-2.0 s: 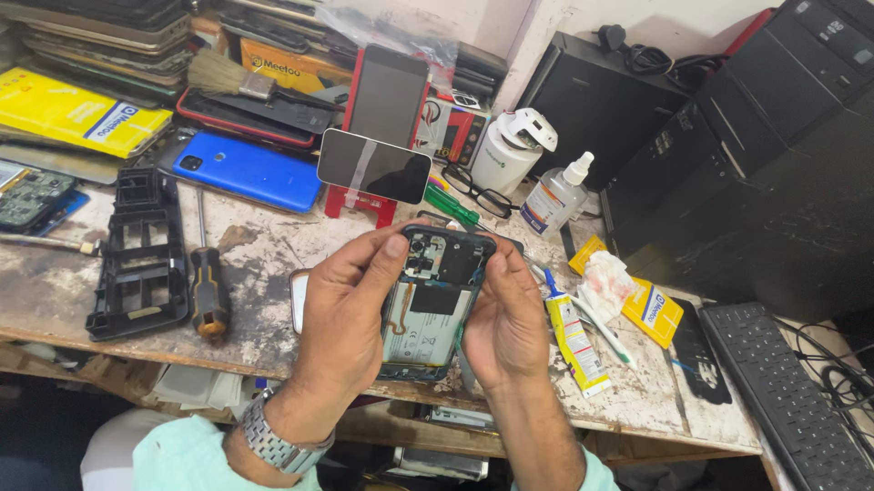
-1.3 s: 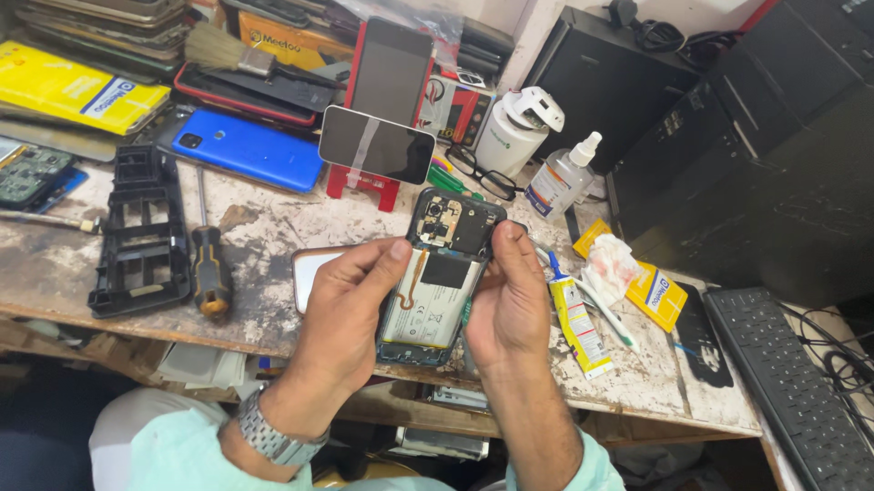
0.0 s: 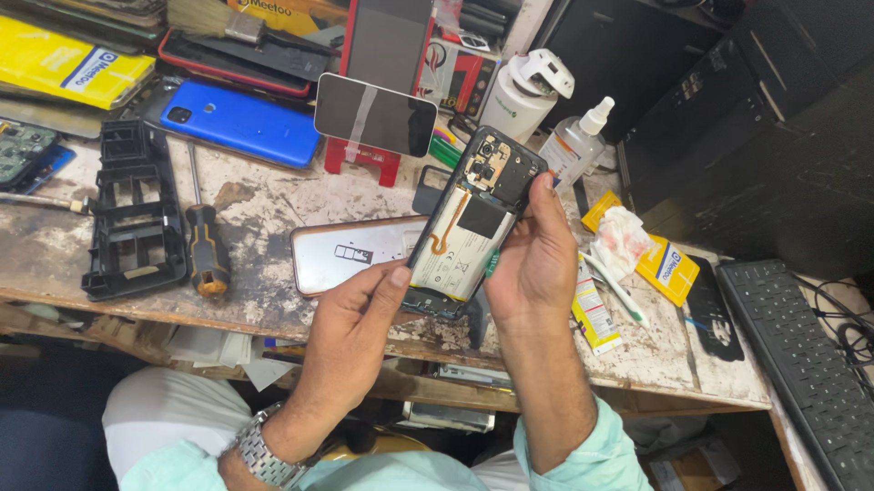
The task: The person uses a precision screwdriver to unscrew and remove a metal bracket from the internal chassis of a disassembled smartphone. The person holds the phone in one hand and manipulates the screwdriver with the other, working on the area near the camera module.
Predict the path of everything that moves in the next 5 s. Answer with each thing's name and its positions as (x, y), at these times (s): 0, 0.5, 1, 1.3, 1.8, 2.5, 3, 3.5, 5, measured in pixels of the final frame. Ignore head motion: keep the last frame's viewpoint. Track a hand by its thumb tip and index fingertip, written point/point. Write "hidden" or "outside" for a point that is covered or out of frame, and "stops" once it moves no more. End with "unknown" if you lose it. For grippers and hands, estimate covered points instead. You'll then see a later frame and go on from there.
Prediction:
opened smartphone with exposed battery: (471, 225) (475, 216) (476, 220) (446, 229) (417, 234) (356, 221) (385, 257) (410, 272) (451, 359)
left hand: (402, 274)/(424, 266) (401, 289)/(414, 259) (399, 293)/(418, 259) (419, 273)/(420, 243) (420, 285)/(409, 241) (374, 275)/(365, 230) (398, 309)/(391, 262) (416, 325)/(402, 276) (421, 312)/(423, 335)
right hand: (549, 178)/(527, 165) (553, 174)/(526, 163) (552, 173)/(528, 164) (517, 171)/(495, 165) (495, 175)/(464, 160) (423, 313)/(426, 301) (431, 265)/(431, 266) (460, 245)/(457, 242) (523, 296)/(512, 298)

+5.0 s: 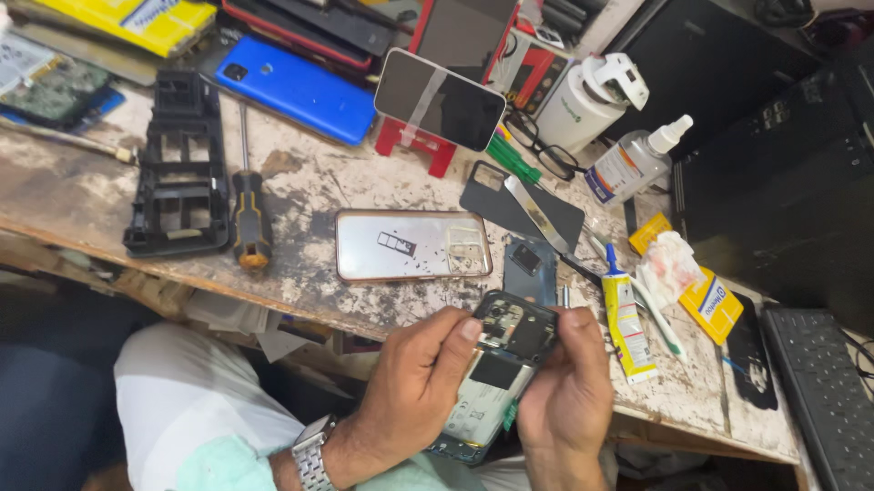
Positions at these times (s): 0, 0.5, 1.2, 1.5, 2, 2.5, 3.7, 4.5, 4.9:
opened smartphone with exposed battery: (492, 375) (492, 362) (492, 365) (487, 360) (490, 351) (489, 347) (359, 229) (357, 234) (360, 239)
silver precision screwdriver: (565, 300) (565, 300) (565, 300) (565, 300) (565, 300) hidden (554, 253) (475, 218) (440, 221)
left hand: (473, 325)/(469, 346) (491, 312)/(490, 311) (469, 315)/(484, 309) (457, 302)/(463, 323) (460, 316)/(472, 332) (457, 322)/(476, 300) (354, 243)/(304, 154) (358, 250)/(363, 208) (371, 248)/(380, 227)
right hand: (573, 319)/(561, 319) (542, 339)/(538, 338) (554, 336)/(549, 336) (563, 321)/(555, 322) (575, 306)/(565, 308) (573, 292)/(564, 288) (553, 262)/(596, 211) (474, 231)/(505, 187) (448, 234)/(488, 195)

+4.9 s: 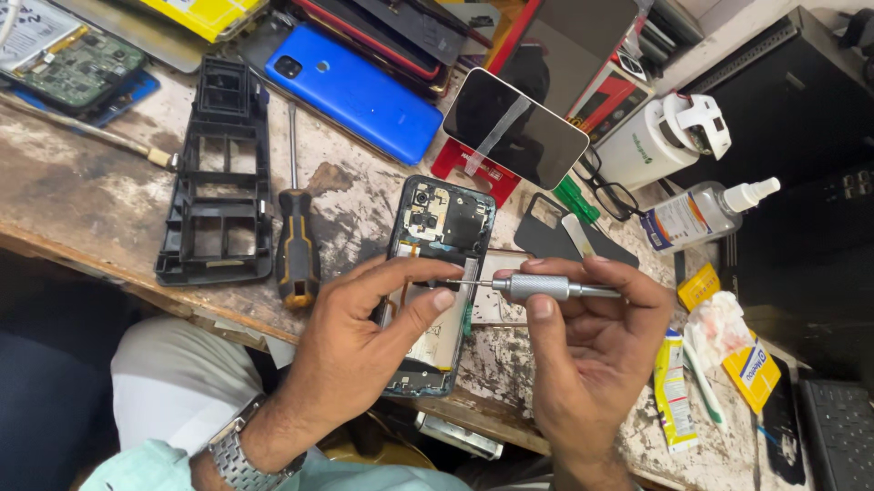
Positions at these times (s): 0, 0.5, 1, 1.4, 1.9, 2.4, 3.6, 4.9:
silver precision screwdriver: (538, 286) (533, 292) (535, 299) (546, 296) (520, 236) (506, 239) (461, 235) (501, 231)
left hand: (448, 302)/(454, 272) (441, 294)/(445, 277) (440, 294)/(443, 283) (443, 293)/(446, 265) (440, 314)/(466, 261) (437, 320)/(464, 270) (435, 327)/(463, 279) (440, 315)/(454, 270)
right hand: (538, 297)/(597, 263) (527, 302)/(582, 274) (530, 310)/(587, 285) (541, 308)/(600, 288) (520, 255)/(567, 230) (509, 252)/(553, 232) (491, 279)/(480, 223) (470, 242)/(480, 192)

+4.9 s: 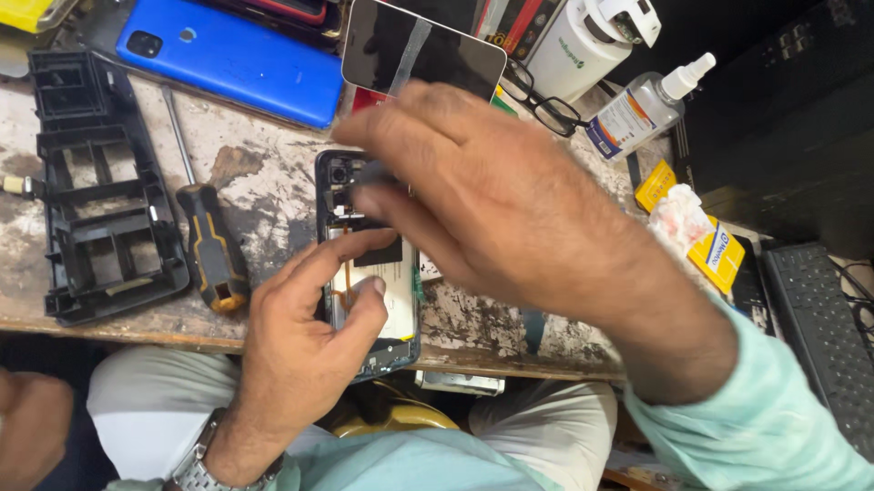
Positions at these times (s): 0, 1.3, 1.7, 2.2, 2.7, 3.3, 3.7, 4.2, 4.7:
opened smartphone with exposed battery: (369, 266) (338, 252) (339, 240) (343, 245) (334, 242) (335, 231) (356, 237) (349, 243) (356, 244)
silver precision screwdriver: (371, 181) hidden hidden hidden (626, 292) (581, 260) (603, 272) (578, 266) hidden
white and green toothbrush: hidden (704, 229) (224, 346) hidden hidden hidden hidden hidden hidden
left hand: (373, 285)/(379, 233) (347, 273)/(347, 227) (352, 263)/(347, 215) (355, 270)/(355, 227) (344, 265)/(339, 217) (351, 266)/(342, 225) (362, 269)/(364, 229) (355, 268)/(373, 241) (360, 270)/(376, 241)
right hand: (367, 200)/(360, 139) (725, 262)/(738, 248) (424, 401)/(430, 354) (291, 489)/(251, 427) (698, 202)/(640, 257) (614, 208)/(586, 201) (612, 211)/(585, 196) (599, 238)/(584, 194) (538, 312)/(561, 300)

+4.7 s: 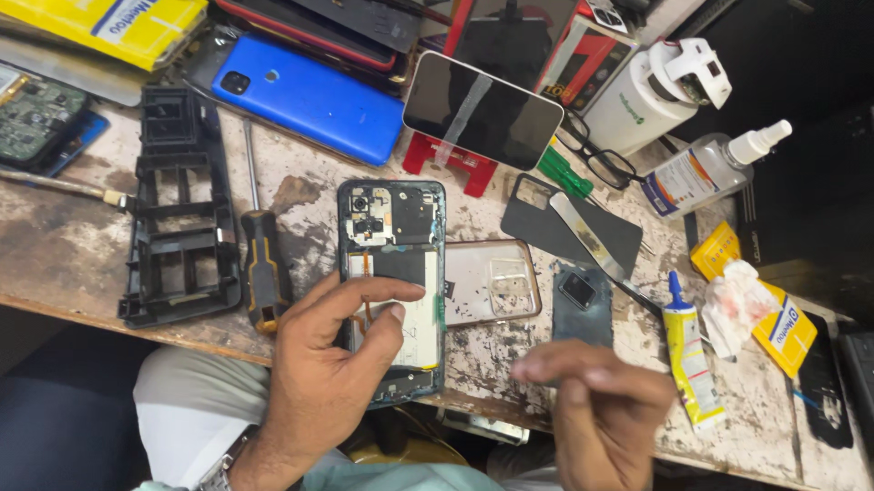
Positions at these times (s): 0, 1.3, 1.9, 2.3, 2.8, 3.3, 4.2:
opened smartphone with exposed battery: (392, 291) (399, 289) (405, 299) (406, 298) (409, 294) (412, 293) (412, 306)
silver precision screwdriver: hidden (554, 324) (510, 361) (505, 353) (511, 351) (512, 348) (514, 258)
left hand: (393, 316)/(412, 290) (411, 318)/(420, 288) (420, 321)/(422, 303) (415, 316)/(425, 300) (418, 313)/(427, 298) (423, 314)/(429, 299) (405, 330)/(433, 291)
right hand: (569, 383)/(595, 376) (545, 338)/(607, 315) (493, 372)/(549, 365) (491, 365)/(545, 357) (495, 361)/(550, 352) (499, 360)/(552, 352) (506, 278)/(549, 256)

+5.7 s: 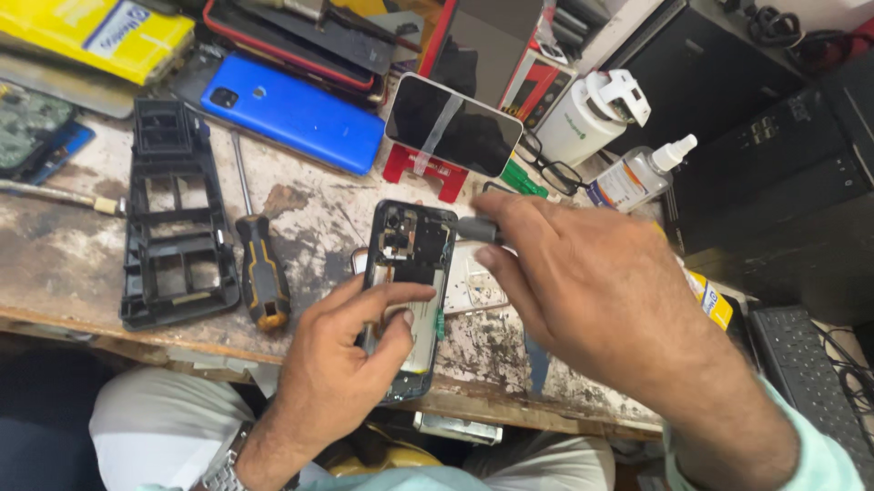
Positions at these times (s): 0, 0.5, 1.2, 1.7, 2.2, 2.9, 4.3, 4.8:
opened smartphone with exposed battery: (406, 300) (402, 301) (404, 286) (389, 264) (374, 264) (327, 305) (333, 242) (357, 257)
silver precision screwdriver: (478, 229) (479, 224) (487, 199) (616, 342) (485, 385) (472, 390) (499, 287) (512, 293)
left hand: (404, 317)/(428, 287) (402, 317)/(424, 289) (404, 305)/(421, 275) (404, 307)/(403, 245) (404, 314)/(381, 241) (363, 359)/(324, 286) (368, 299)/(343, 247) (389, 297)/(388, 267)
right hand: (480, 249)/(511, 231) (478, 245)/(504, 218) (486, 210)/(498, 192) (652, 344)/(633, 342) (436, 377)/(434, 374) (439, 376)/(412, 377) (492, 293)/(524, 267) (507, 302)/(547, 277)

